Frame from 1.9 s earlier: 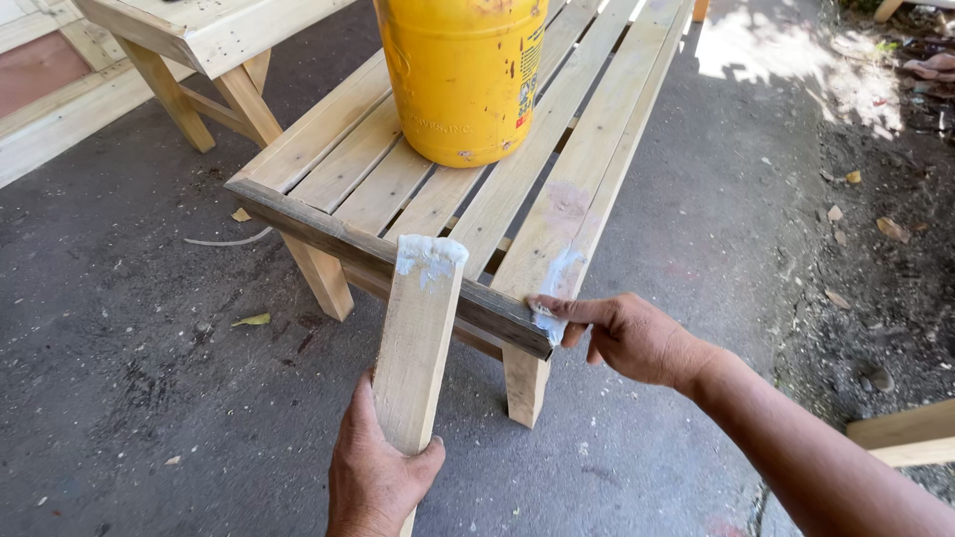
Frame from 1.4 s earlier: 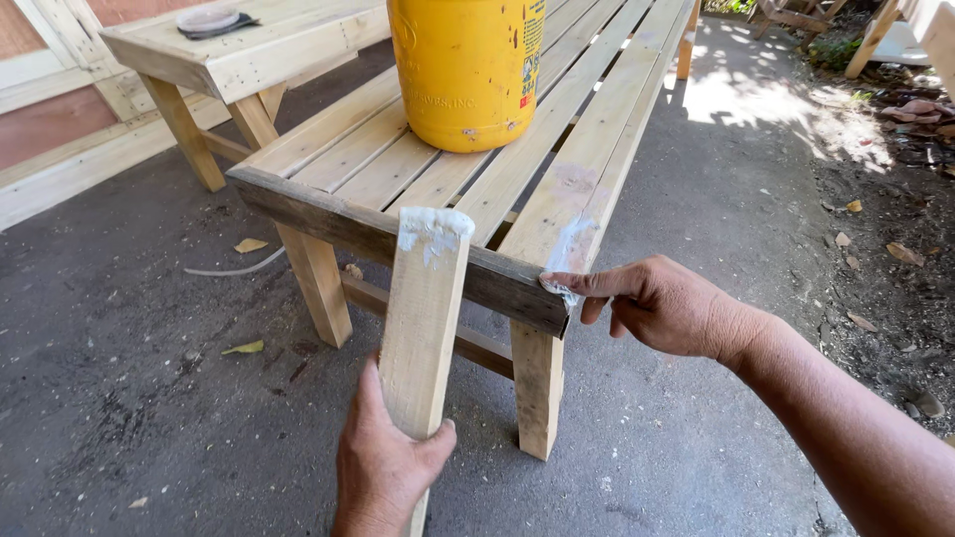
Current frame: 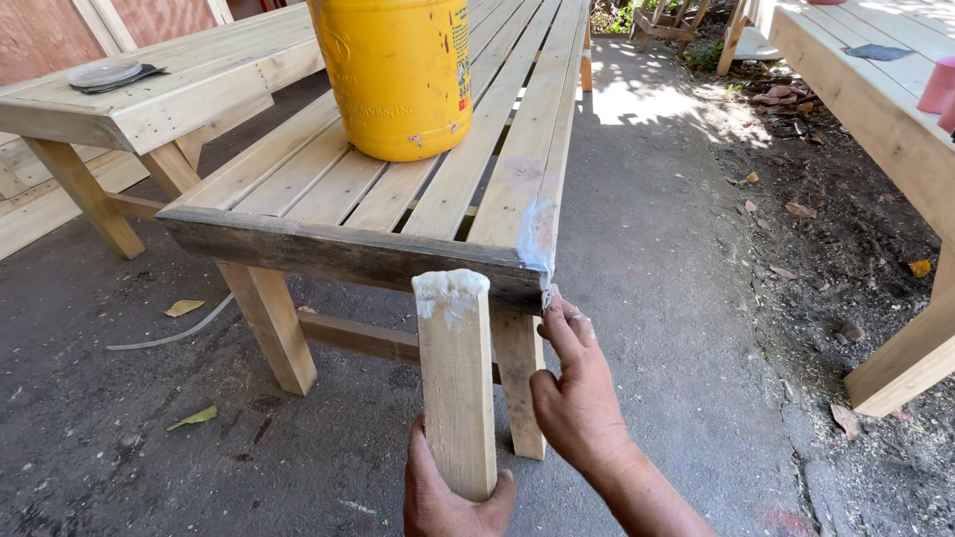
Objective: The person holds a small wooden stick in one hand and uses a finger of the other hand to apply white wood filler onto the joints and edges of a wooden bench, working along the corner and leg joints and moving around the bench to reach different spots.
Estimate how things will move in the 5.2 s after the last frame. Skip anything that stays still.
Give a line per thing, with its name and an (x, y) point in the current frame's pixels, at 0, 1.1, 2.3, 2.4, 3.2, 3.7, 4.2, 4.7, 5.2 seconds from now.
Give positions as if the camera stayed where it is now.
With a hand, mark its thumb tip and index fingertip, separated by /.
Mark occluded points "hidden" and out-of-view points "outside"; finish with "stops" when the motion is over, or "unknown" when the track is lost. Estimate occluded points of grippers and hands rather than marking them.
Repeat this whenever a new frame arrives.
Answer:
small wooden stick with white filler on its tip: (457, 391) (466, 385) (448, 428) (448, 427) (453, 424) stops
left hand: (504, 475)/(419, 406) (511, 465)/(425, 401) (484, 509)/(397, 451) (485, 512)/(394, 454) (493, 503)/(401, 449) (489, 505)/(395, 448) (492, 502)/(397, 448) (492, 499)/(397, 442) (495, 494)/(398, 440)
right hand: (554, 374)/(551, 298) (616, 296)/(537, 280) (590, 303)/(519, 285) (593, 309)/(528, 288) (586, 312)/(522, 302) (595, 317)/(528, 306) (588, 318)/(524, 300) (584, 313)/(521, 270) (591, 323)/(527, 275)

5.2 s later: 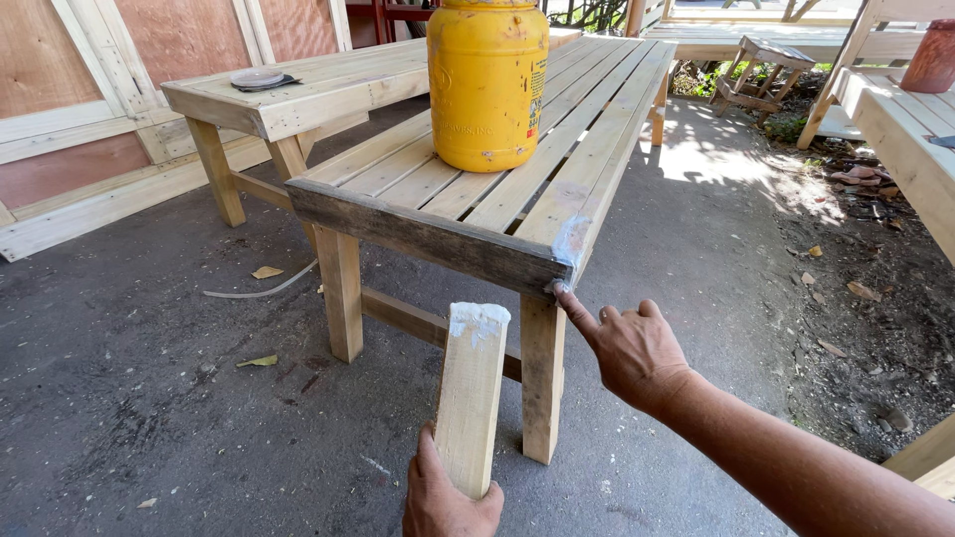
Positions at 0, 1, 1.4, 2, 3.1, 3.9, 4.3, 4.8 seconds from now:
small wooden stick with white filler on its tip: (470, 404) (466, 406) (461, 406) (467, 406) (484, 401) (479, 403) (485, 401) (480, 380)
left hand: (497, 482)/(421, 414) (493, 479)/(419, 409) (492, 480)/(417, 410) (496, 479)/(419, 409) (508, 478)/(438, 409) (510, 477)/(436, 407) (518, 474)/(444, 408) (496, 464)/(430, 390)
right hand: (614, 345)/(563, 290) (572, 336)/(543, 281) (588, 339)/(547, 288) (589, 338)/(549, 293) (605, 310)/(555, 267) (603, 334)/(557, 280) (594, 329)/(564, 277) (610, 339)/(568, 280)

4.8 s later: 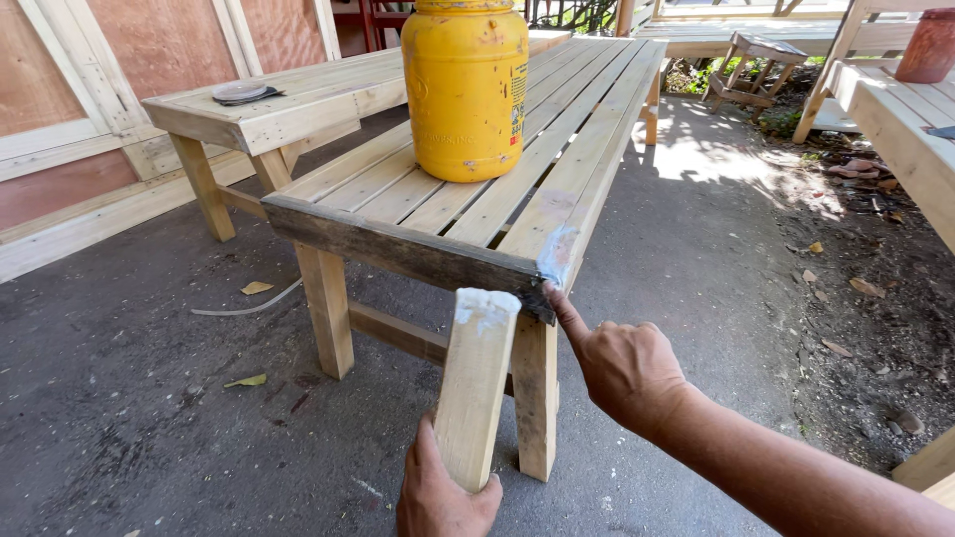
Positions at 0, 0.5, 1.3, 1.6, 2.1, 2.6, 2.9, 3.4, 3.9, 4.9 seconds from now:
left hand: (491, 483)/(421, 407) (478, 496)/(420, 409) (477, 488)/(408, 405) (476, 486)/(411, 404) (476, 489)/(407, 412) (474, 483)/(403, 409) (476, 478)/(402, 408) (481, 476)/(405, 406) (490, 474)/(412, 399) (487, 472)/(411, 402)
right hand: (605, 350)/(560, 290) (561, 354)/(511, 303) (571, 316)/(566, 247) (579, 328)/(573, 263) (606, 332)/(573, 292) (597, 365)/(565, 332) (604, 331)/(539, 299) (619, 342)/(561, 311) (613, 319)/(545, 291) (606, 340)/(550, 312)

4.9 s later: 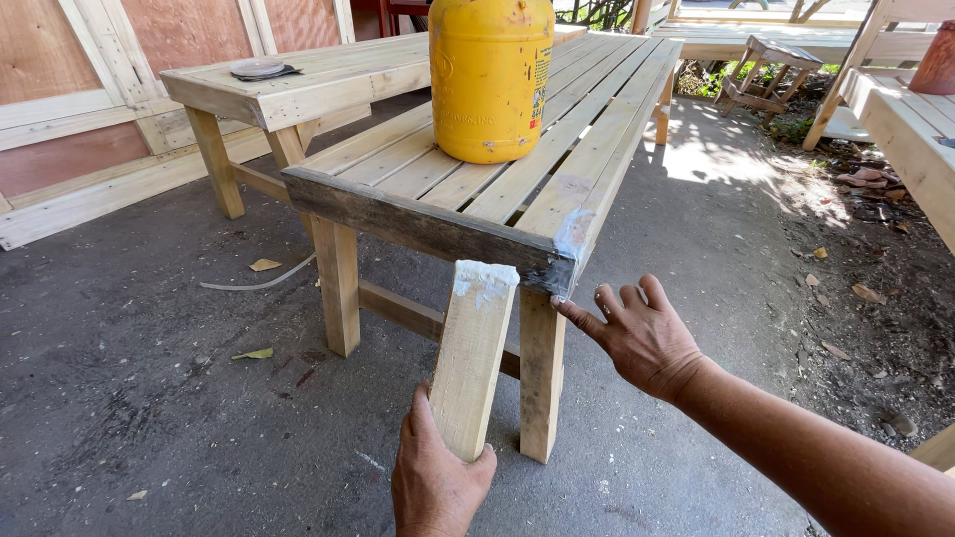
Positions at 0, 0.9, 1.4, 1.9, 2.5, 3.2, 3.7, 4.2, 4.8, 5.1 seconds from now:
small wooden stick with white filler on its tip: (470, 365) (458, 357) (462, 361) (467, 377) (459, 391) (459, 389) (462, 389) stops
left hand: (490, 450)/(418, 380) (487, 442)/(407, 374) (489, 444)/(412, 378) (479, 463)/(414, 391) (470, 479)/(401, 414) (471, 472)/(403, 408) (473, 472)/(404, 408) (479, 474)/(414, 405) stops
right hand: (612, 328)/(558, 298) (607, 334)/(554, 294) (605, 331)/(555, 291) (535, 349)/(492, 297) (576, 354)/(541, 303) (600, 344)/(549, 295) (599, 334)/(562, 295) (573, 348)/(534, 305) (574, 347)/(533, 307) (582, 345)/(535, 306)

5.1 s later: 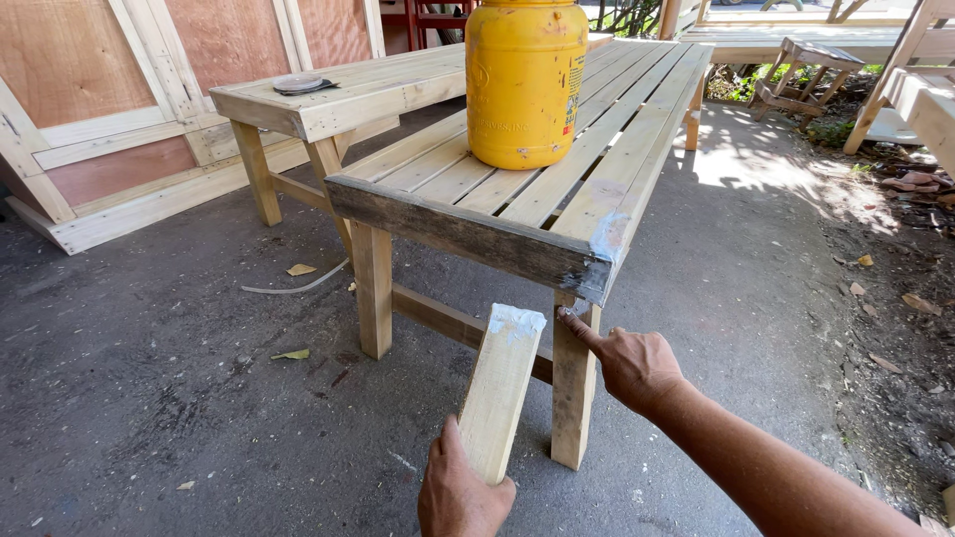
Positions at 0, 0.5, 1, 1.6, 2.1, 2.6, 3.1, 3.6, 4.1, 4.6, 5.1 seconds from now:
right hand: (614, 351)/(565, 312) (607, 344)/(570, 309) (629, 345)/(598, 302) (602, 349)/(596, 300) (629, 330)/(585, 294) (618, 347)/(586, 311) (585, 356)/(551, 318) (627, 342)/(590, 299) (626, 340)/(588, 300) (571, 362)/(554, 319) (609, 344)/(584, 303)

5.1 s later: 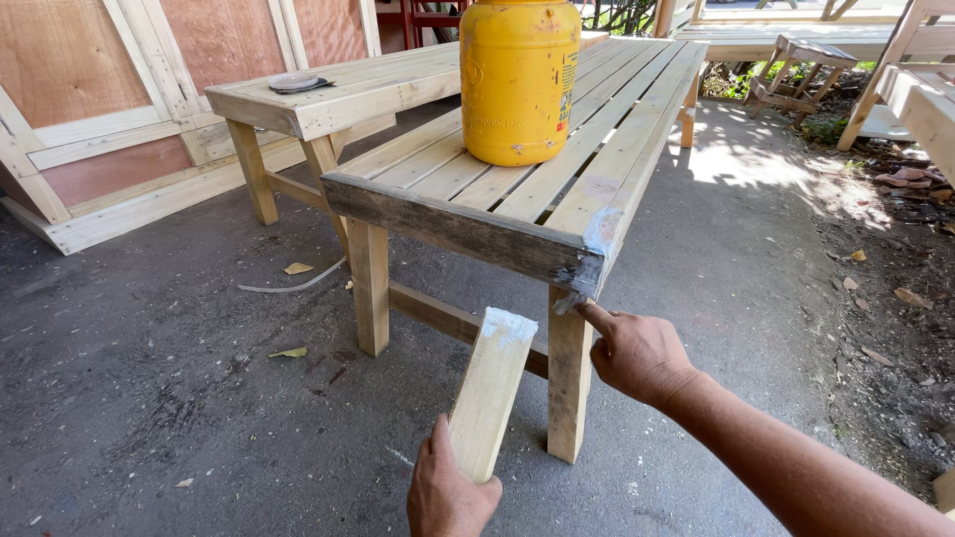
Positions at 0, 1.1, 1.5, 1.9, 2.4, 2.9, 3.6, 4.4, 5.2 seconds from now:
right hand: (604, 339)/(579, 299) (611, 341)/(580, 301) (616, 332)/(580, 292) (604, 348)/(561, 316) (604, 350)/(561, 319) (627, 336)/(592, 297) (613, 348)/(573, 320) (614, 348)/(571, 320) (570, 340)/(547, 279)

